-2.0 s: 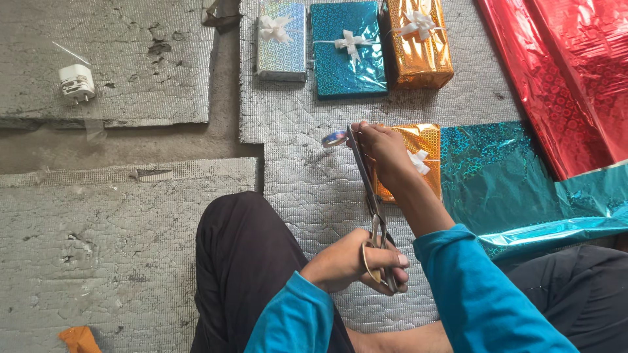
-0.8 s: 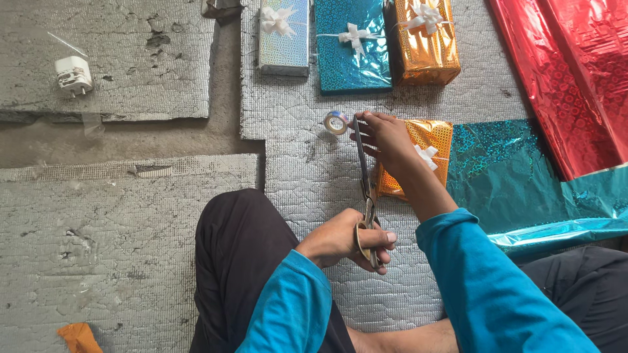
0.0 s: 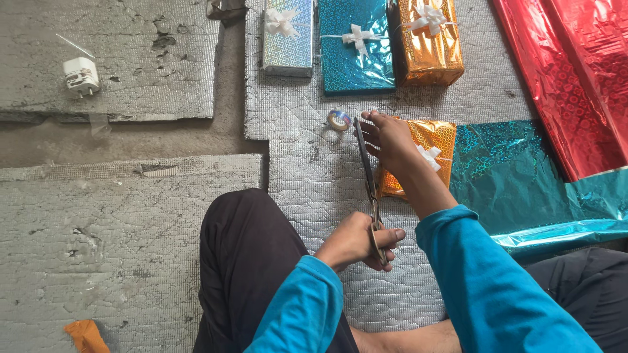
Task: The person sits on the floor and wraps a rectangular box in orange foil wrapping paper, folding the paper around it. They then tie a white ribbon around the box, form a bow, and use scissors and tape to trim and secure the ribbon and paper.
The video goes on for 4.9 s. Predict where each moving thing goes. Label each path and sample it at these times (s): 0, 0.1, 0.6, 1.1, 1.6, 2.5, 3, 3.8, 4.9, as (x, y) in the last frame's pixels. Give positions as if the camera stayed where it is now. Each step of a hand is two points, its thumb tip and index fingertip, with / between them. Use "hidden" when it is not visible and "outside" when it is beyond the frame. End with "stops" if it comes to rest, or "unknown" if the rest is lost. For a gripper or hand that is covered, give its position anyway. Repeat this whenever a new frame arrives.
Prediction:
metal scissors with brass handles: (373, 199) (372, 200) (362, 162) stops
small roll of clear tape: (339, 121) (336, 121) (309, 135) stops
left hand: (402, 233)/(391, 247) (402, 233)/(388, 251) (363, 194)/(352, 197) (379, 144)/(377, 151) (436, 141)/(424, 136) (440, 158)/(432, 153) (438, 158)/(429, 154) (433, 157)/(426, 153) (432, 152)/(421, 147)
right hand: (373, 112)/(362, 117) (374, 113)/(364, 116) (392, 128)/(370, 136) (394, 149)/(382, 142) (454, 152)/(454, 144) (451, 146)/(443, 142) (443, 151)/(438, 140) (436, 162)/(445, 148) (432, 163)/(444, 155)

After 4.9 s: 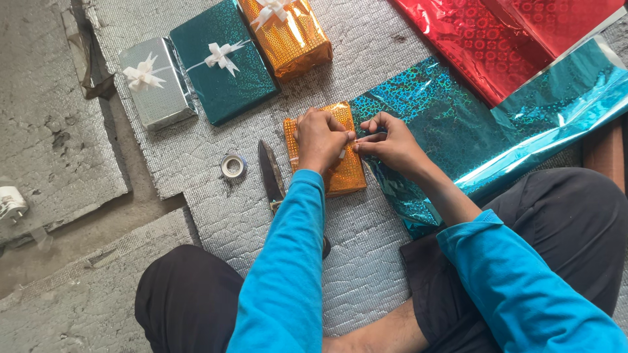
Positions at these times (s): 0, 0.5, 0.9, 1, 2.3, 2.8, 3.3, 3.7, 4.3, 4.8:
flat orange foil gift box with white bow: (326, 150) (326, 150) (307, 152) (309, 154) (309, 151) (321, 150) (324, 152) (323, 155) (345, 178) (332, 182)
left hand: (354, 134)/(340, 134) (326, 122)/(317, 108) (278, 180)/(272, 162) (282, 181)/(275, 164) (283, 186)/(264, 155) (288, 190)/(263, 149) (308, 196)/(284, 157) (305, 201)/(292, 165) (296, 215)/(300, 203) (294, 201)/(301, 190)
right hand: (358, 146)/(368, 132) (358, 148)/(368, 134) (344, 165)/(351, 141) (343, 168)/(348, 144) (356, 160)/(345, 147) (391, 142)/(357, 142) (386, 151)/(361, 134) (380, 151)/(359, 134) (415, 108)/(367, 130) (361, 150)/(362, 145)

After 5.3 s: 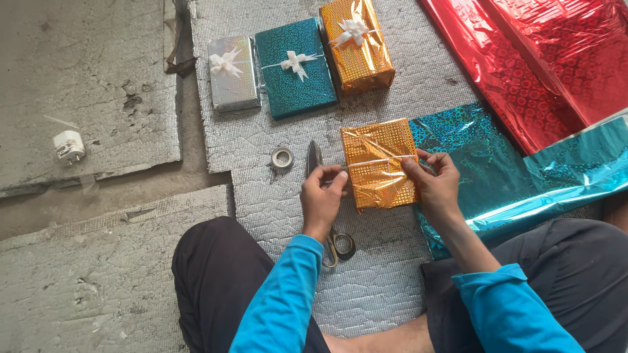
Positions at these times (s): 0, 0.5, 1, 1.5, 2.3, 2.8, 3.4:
small roll of clear tape: (282, 158) (282, 158) (282, 158) (282, 158) (282, 158) (282, 158) (301, 148)
left hand: (343, 173)/(339, 168) (353, 176)/(339, 164) (353, 176)/(342, 157) (359, 179)/(351, 161) (365, 182)/(362, 161) (341, 167)/(335, 152) (307, 161)/(299, 158)
right hand: (410, 161)/(426, 163) (392, 173)/(412, 159) (387, 176)/(405, 156) (381, 186)/(395, 163) (372, 186)/(373, 161) stops

